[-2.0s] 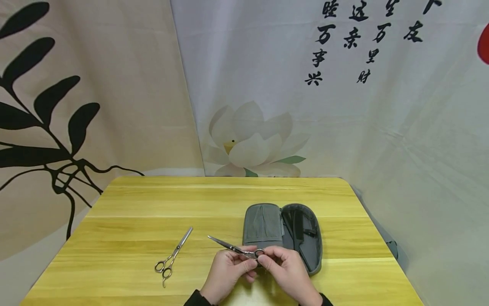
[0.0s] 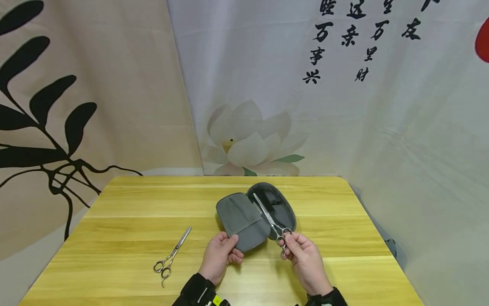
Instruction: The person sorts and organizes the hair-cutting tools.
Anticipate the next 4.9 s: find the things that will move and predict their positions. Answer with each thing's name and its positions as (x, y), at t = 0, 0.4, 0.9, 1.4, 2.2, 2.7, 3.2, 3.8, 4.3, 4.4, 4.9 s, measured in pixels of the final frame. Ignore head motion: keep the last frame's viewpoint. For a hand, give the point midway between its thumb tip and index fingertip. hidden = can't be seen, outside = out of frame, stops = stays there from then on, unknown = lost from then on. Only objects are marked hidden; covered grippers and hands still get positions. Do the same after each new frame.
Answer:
silver pointed cutting scissors: (273, 224) (273, 228) (281, 234) (280, 235) (266, 233) (265, 230) (260, 233) (256, 236) stops
left hand: (234, 238) (233, 237) (233, 236) (235, 236) (237, 237) (238, 239) (228, 235) (245, 227) (240, 231) stops
right hand: (280, 237) (284, 237) (294, 240) (292, 240) (274, 242) (274, 241) (269, 245) (266, 249) (265, 250) stops

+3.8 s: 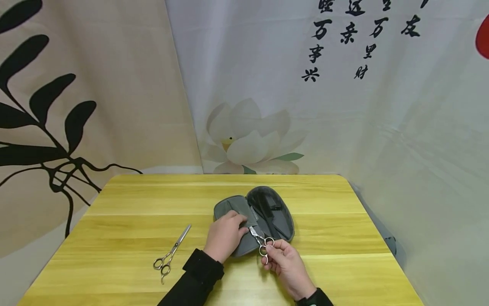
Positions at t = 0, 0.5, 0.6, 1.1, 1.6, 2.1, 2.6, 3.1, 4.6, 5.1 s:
left hand: (244, 224) (239, 229) (240, 229) (241, 229) (243, 230) (226, 220) (237, 238) stops

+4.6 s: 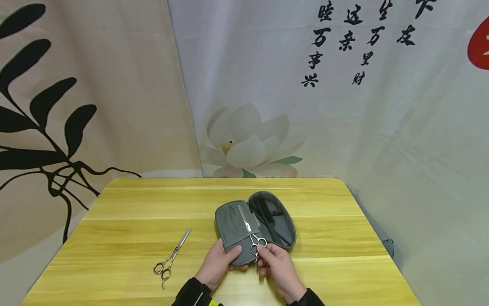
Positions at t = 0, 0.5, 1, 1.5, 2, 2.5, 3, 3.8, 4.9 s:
left hand: (238, 241) (238, 241) (238, 240) (240, 242) (229, 238) (249, 235) (252, 236) (236, 213) (223, 210)
right hand: (257, 251) (256, 250) (248, 254) (248, 255) (252, 250) (253, 250) (257, 253) (256, 251) (256, 248)

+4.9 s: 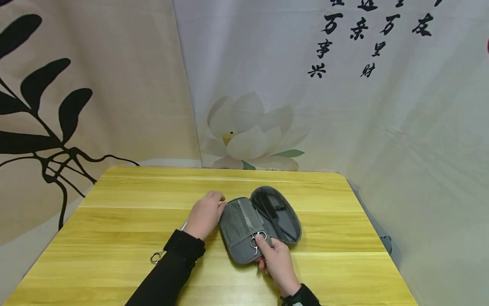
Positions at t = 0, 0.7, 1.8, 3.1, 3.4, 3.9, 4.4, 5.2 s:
silver thinning scissors: (158, 257) (171, 243) (172, 244) (210, 226) (222, 231) (244, 244) stops
left hand: (222, 203) (175, 244) (171, 242) (205, 214) (219, 220) (238, 235) (238, 234) (236, 231)
right hand: (255, 243) (257, 250) (270, 246) (278, 239) (270, 241) (256, 252) stops

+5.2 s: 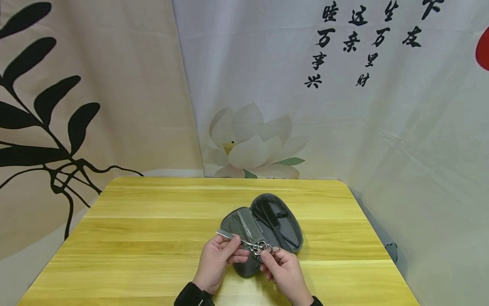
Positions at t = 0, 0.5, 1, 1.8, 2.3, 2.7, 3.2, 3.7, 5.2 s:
silver thinning scissors: (245, 243) (249, 242) (256, 231) (256, 235) (257, 233) (257, 232) (262, 227) (265, 239) (261, 244)
gray zippered tool case: (261, 233) (261, 233) (261, 233) (261, 233) (261, 231) (262, 230) (251, 222) (245, 218) (245, 217)
left hand: (237, 238) (236, 239) (217, 232) (216, 233) (228, 240) (233, 243) (231, 241) (227, 238) (232, 243)
right hand: (259, 256) (260, 250) (265, 246) (267, 243) (268, 243) (269, 242) (270, 242) (276, 242) (272, 245)

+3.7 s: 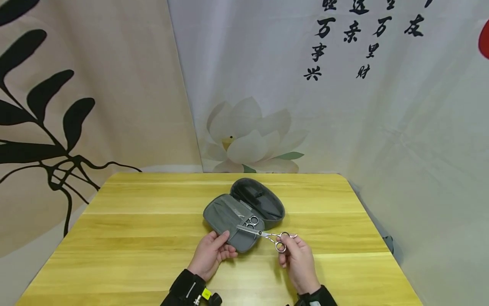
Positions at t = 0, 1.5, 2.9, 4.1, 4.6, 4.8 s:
silver thinning scissors: (264, 235) (260, 239) (242, 240) (239, 237) stops
right hand: (276, 237) (271, 240) (253, 256) (258, 249) stops

